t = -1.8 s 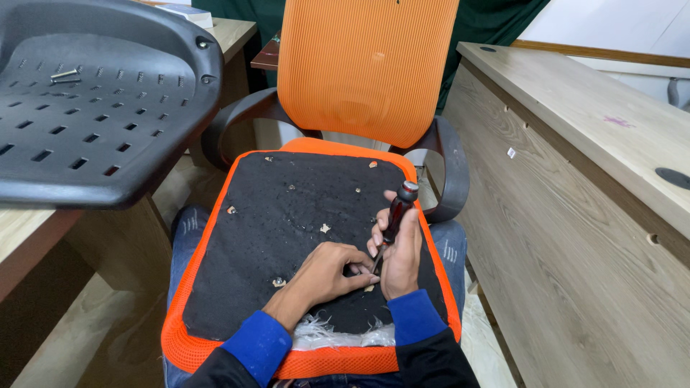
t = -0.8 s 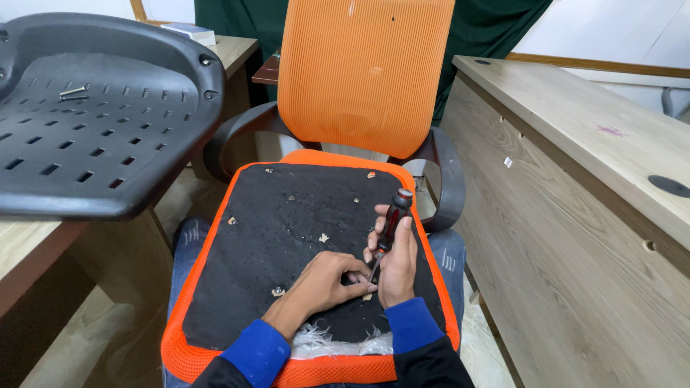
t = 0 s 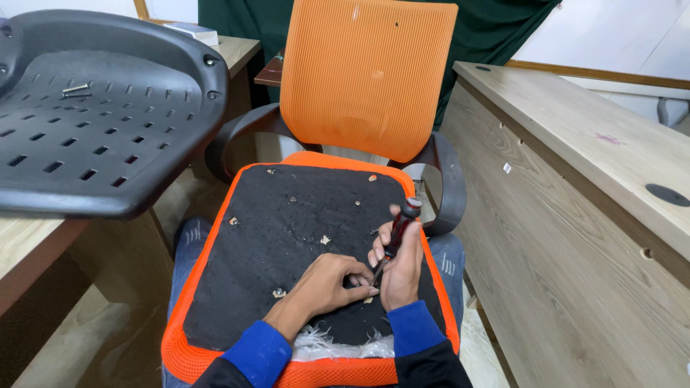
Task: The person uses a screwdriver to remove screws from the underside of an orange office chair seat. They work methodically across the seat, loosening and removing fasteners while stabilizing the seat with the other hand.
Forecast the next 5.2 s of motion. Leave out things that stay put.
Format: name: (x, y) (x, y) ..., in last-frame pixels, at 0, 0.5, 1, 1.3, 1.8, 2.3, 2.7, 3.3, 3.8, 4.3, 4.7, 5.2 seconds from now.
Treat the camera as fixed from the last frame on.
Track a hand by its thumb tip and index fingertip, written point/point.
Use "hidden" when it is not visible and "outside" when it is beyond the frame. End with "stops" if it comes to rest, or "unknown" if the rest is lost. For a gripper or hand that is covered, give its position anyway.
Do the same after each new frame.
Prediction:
right hand: (421, 223)/(394, 209) (418, 224)/(392, 206) (419, 221)/(387, 209) (406, 221)/(397, 213) (419, 224)/(395, 206) (420, 222)/(389, 206) (424, 223)/(395, 207) (425, 223)/(392, 208) (420, 221)/(391, 207) (417, 220)/(383, 214) (425, 226)/(397, 208) (431, 226)/(396, 211)

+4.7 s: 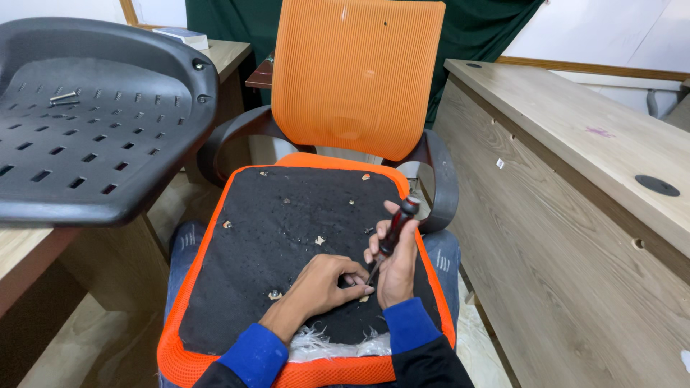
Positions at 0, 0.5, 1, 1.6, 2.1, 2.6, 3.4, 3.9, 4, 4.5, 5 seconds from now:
red and black screwdriver: (394, 234) (395, 233) (392, 231) (385, 231) (386, 231) (377, 231) (394, 235) (390, 229) (384, 228) (383, 227) (378, 230)
right hand: (416, 224)/(389, 208) (422, 224)/(388, 210) (419, 223)/(386, 211) (405, 219)/(376, 216) (405, 218)/(379, 213) (391, 219)/(370, 211) (423, 224)/(389, 207) (412, 218)/(382, 210) (399, 218)/(377, 211) (397, 218)/(380, 211) (390, 219)/(380, 217)

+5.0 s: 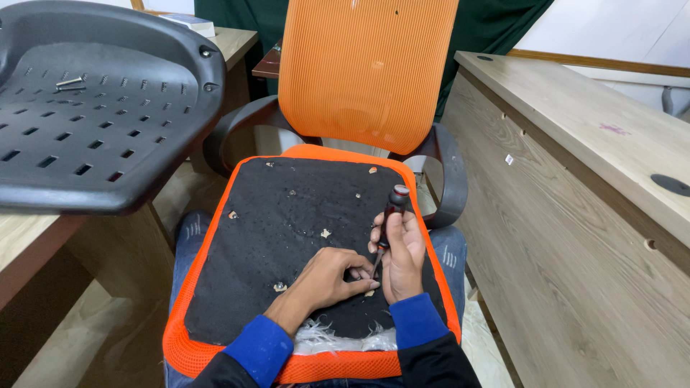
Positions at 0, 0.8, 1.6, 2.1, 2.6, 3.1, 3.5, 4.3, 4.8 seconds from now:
right hand: (398, 213)/(388, 211) (412, 216)/(382, 212) (414, 217)/(382, 208) (407, 212)/(376, 206) (410, 212)/(381, 205) (406, 212)/(382, 205) (403, 212)/(383, 204) (409, 212)/(380, 206) (410, 213)/(386, 205)

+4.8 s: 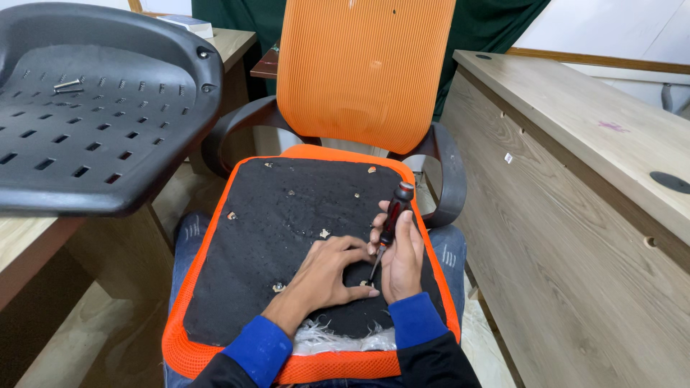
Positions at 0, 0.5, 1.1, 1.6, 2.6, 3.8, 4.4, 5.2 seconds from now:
red and black screwdriver: (390, 223) (389, 225) (402, 233) (401, 228) (398, 228) (390, 226) (405, 228) (398, 228)
left hand: (372, 295)/(368, 265) (377, 308)/(368, 252) (377, 306)/(369, 252) (376, 300)/(371, 253) (372, 292)/(370, 256) (372, 293)/(362, 278) stops
right hand: (409, 212)/(384, 204) (406, 213)/(384, 204) (401, 215)/(396, 205) (403, 214)/(399, 207) (415, 216)/(396, 210) (402, 215)/(384, 205) (402, 214)/(395, 210) (424, 217)/(391, 209)

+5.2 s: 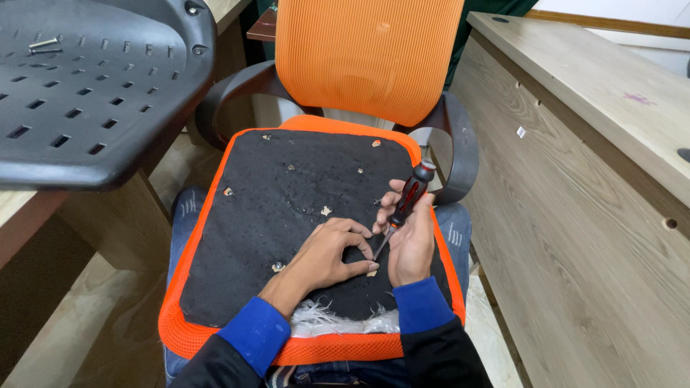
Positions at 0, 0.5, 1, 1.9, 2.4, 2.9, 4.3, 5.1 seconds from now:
right hand: (432, 196)/(396, 186) (432, 196)/(397, 184) (431, 196)/(396, 183) (405, 196)/(395, 189) (424, 198)/(397, 188) (429, 197)/(397, 184) (411, 195)/(393, 184) (395, 198)/(387, 186)

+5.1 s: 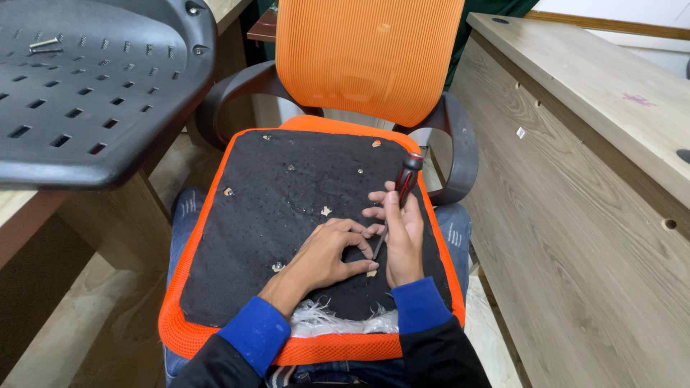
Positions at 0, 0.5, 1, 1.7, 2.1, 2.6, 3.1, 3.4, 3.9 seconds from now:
right hand: (394, 197)/(386, 185) (415, 199)/(394, 185) (414, 196)/(390, 183) (392, 195)/(382, 190) (405, 194)/(383, 185) (404, 195)/(383, 188) (405, 194)/(383, 187) (418, 196)/(388, 188) (419, 195)/(384, 186)

